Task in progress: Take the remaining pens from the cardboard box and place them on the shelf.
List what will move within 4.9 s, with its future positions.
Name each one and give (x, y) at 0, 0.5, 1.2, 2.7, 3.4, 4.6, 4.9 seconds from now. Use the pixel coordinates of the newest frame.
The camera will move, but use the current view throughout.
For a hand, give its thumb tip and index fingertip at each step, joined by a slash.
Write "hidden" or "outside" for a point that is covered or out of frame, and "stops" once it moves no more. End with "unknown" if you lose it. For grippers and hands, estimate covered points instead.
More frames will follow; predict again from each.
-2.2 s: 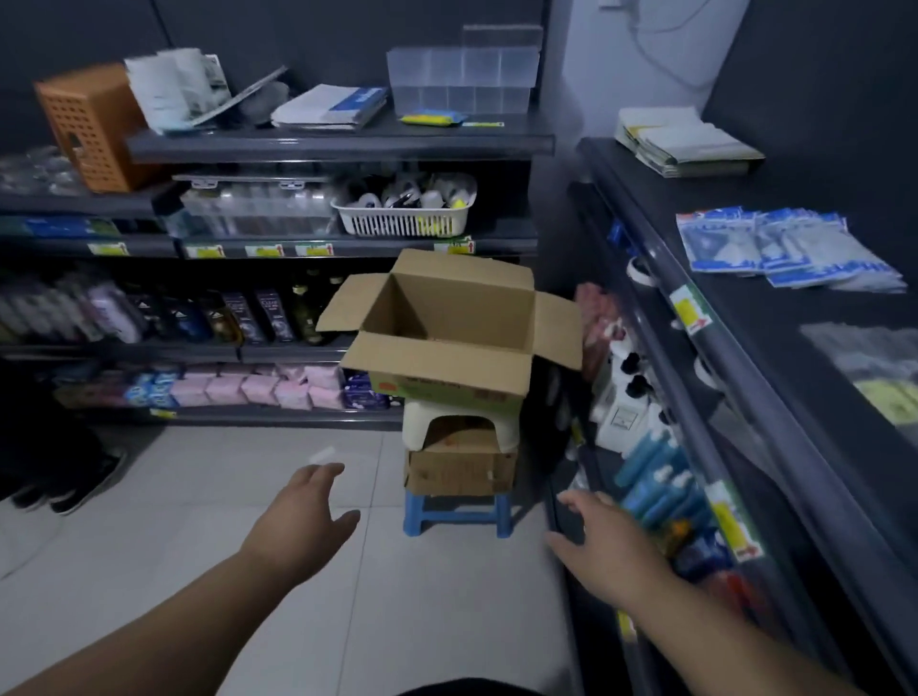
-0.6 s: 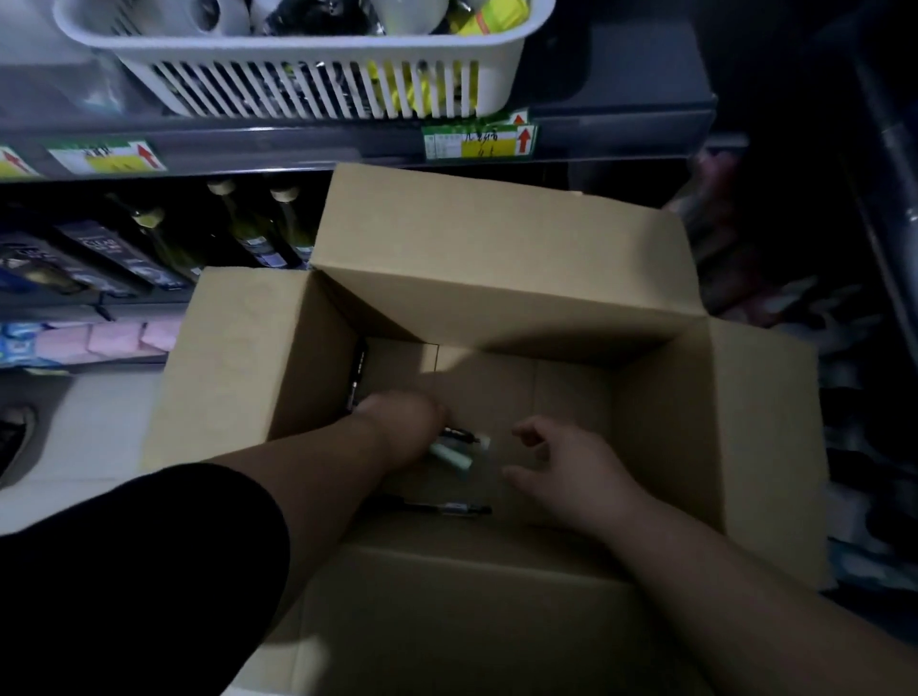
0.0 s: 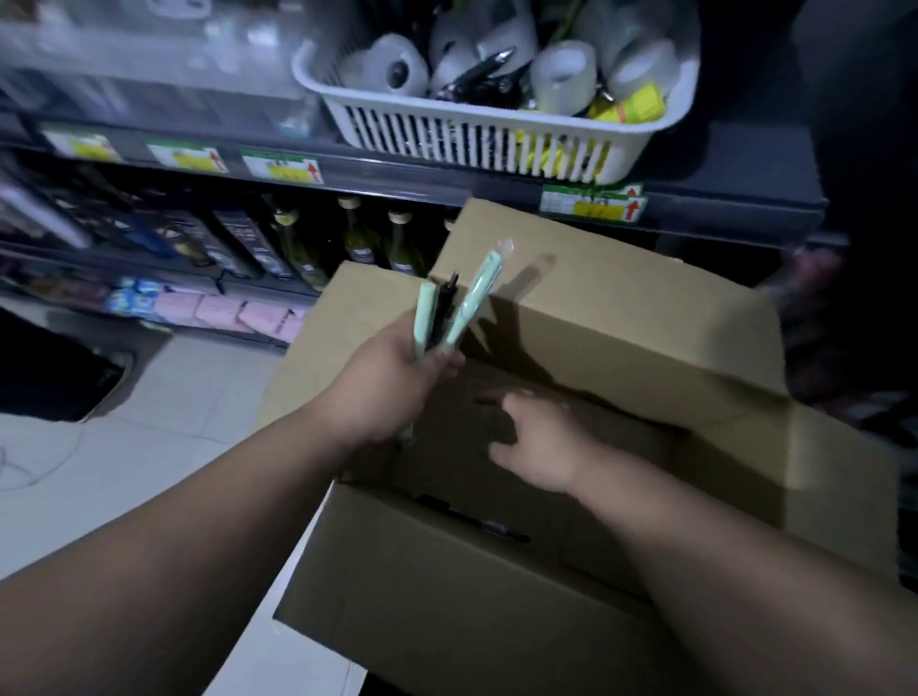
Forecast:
mint green pen: (422, 337) (379, 356) (456, 398) (426, 384) (699, 509) hidden hidden
mint green pen in clear sleeve: (472, 301) (416, 296) (486, 341) (459, 330) (810, 486) hidden hidden
black ballpoint pen: (443, 309) (396, 300) (473, 345) (445, 333) (765, 468) hidden hidden
black ballpoint pen with silver tip: hidden hidden (513, 389) (463, 365) (816, 513) hidden hidden
clear gel pen with black grip: (476, 519) (476, 519) (476, 519) (498, 453) outside hidden hidden
left hand: (452, 338)/(456, 337) (408, 329)/(412, 323) (493, 370)/(494, 379) (466, 354)/(464, 367) (838, 515)/(835, 519) unknown
right hand: (483, 445)/(480, 396) (444, 412)/(426, 391) (512, 383)/(499, 370) (539, 485)/(515, 460) outside unknown

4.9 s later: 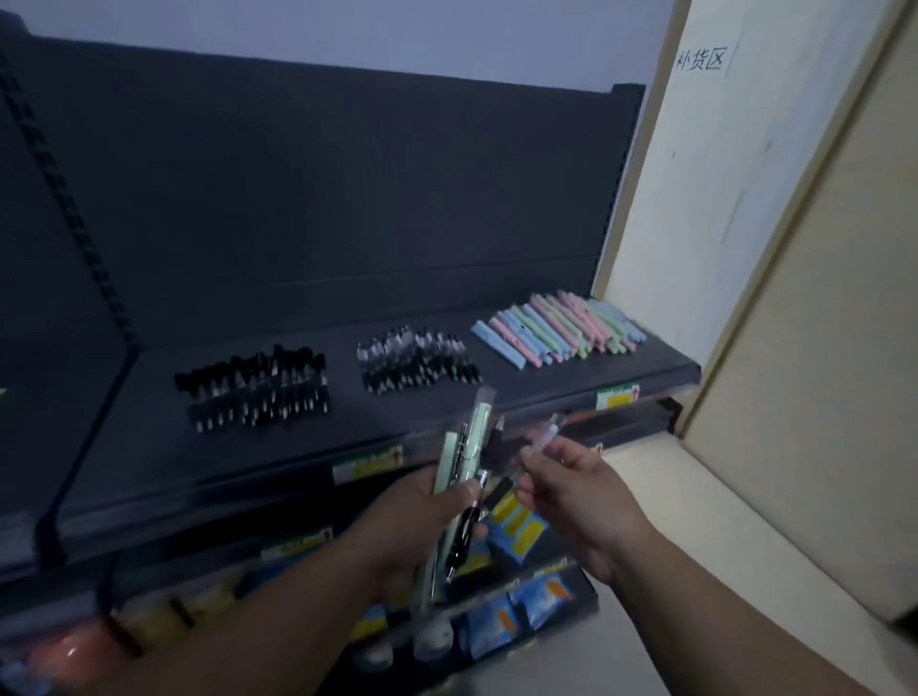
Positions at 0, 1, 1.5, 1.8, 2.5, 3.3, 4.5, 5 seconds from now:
mint green pen: (438, 509) (394, 368) (373, 368) (322, 375) (202, 428) (210, 417) (302, 367) (470, 356)
mint green pen in clear sleeve: (469, 459) (408, 329) (407, 325) (349, 340) (217, 392) (241, 376) (321, 334) (525, 328)
black ballpoint pen: (456, 466) (395, 340) (384, 347) (334, 351) (201, 391) (258, 340) hidden hidden
black ballpoint pen with silver tip: (469, 517) (414, 339) (412, 351) (360, 368) (277, 371) hidden hidden hidden
clear gel pen with black grip: (519, 466) (436, 329) hidden hidden hidden hidden hidden hidden
left hand: (475, 484)/(482, 492) (417, 338)/(417, 342) (393, 331)/(407, 335) (343, 332)/(361, 342) (215, 378)/(228, 383) (243, 380)/(251, 386) (326, 332)/(344, 334) (480, 308)/(494, 337)
right hand: (520, 447)/(517, 443) (425, 319)/(430, 325) (393, 309)/(387, 323) (335, 318)/(340, 331) (268, 367)/(261, 353) (271, 299)/(271, 290) (318, 319)/(318, 337) (521, 306)/(519, 321)

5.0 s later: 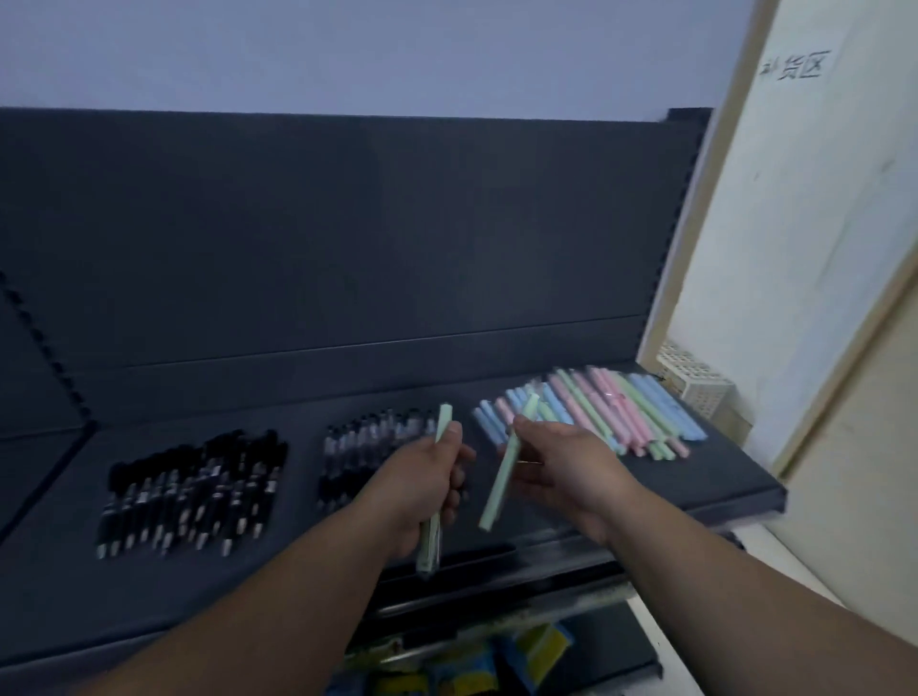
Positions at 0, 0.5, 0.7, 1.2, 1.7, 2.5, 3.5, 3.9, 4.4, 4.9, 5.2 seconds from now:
mint green pen: (435, 488) (678, 494) (709, 417) (652, 368) (661, 358) (627, 386) hidden hidden hidden hidden hidden
mint green pen in clear sleeve: (509, 459) (776, 497) (766, 484) (711, 406) (707, 349) (672, 402) (668, 413) (668, 413) hidden hidden hidden
left hand: (453, 421)/(472, 459) (685, 445)/(682, 450) (709, 387)/(715, 387) (647, 345)/(642, 339) (650, 353)/(639, 359) (642, 408)/(617, 382) (691, 456)/(629, 382) (685, 450)/(625, 382) (664, 447)/(604, 386) (623, 442)/(557, 374) (581, 475)/(513, 389)
right hand: (511, 418)/(507, 438) (752, 450)/(738, 471) (744, 437)/(724, 455) (678, 386)/(655, 395) (678, 341)/(664, 354) (662, 415)/(637, 385) (634, 383)/(597, 376) (627, 379)/(605, 384) (597, 382)/(574, 356) (565, 376)/(553, 355) (508, 388)/(496, 372)

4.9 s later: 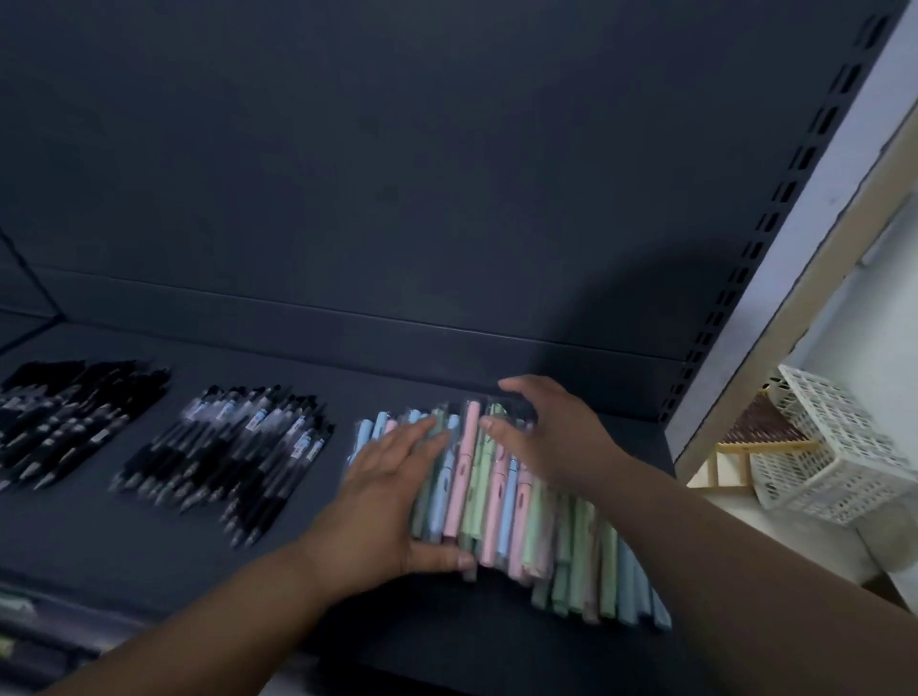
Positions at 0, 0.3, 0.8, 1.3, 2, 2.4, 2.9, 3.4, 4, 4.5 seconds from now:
left hand: (469, 569)/(448, 418) (405, 581)/(390, 417) (328, 550)/(349, 430) (228, 531)/(260, 431) (221, 428)/(216, 388) (226, 429)/(219, 391) (156, 412)/(171, 365) (38, 367)/(45, 344) outside/(14, 369) outside/(65, 370)
right hand: (481, 421)/(497, 382) (402, 410)/(424, 379) (343, 383)/(356, 368) (269, 387)/(274, 372) (243, 459)/(296, 408) (230, 429)/(297, 392) (236, 400)/(307, 381) (56, 388)/(141, 367) outside/(27, 375) outside/(58, 376)

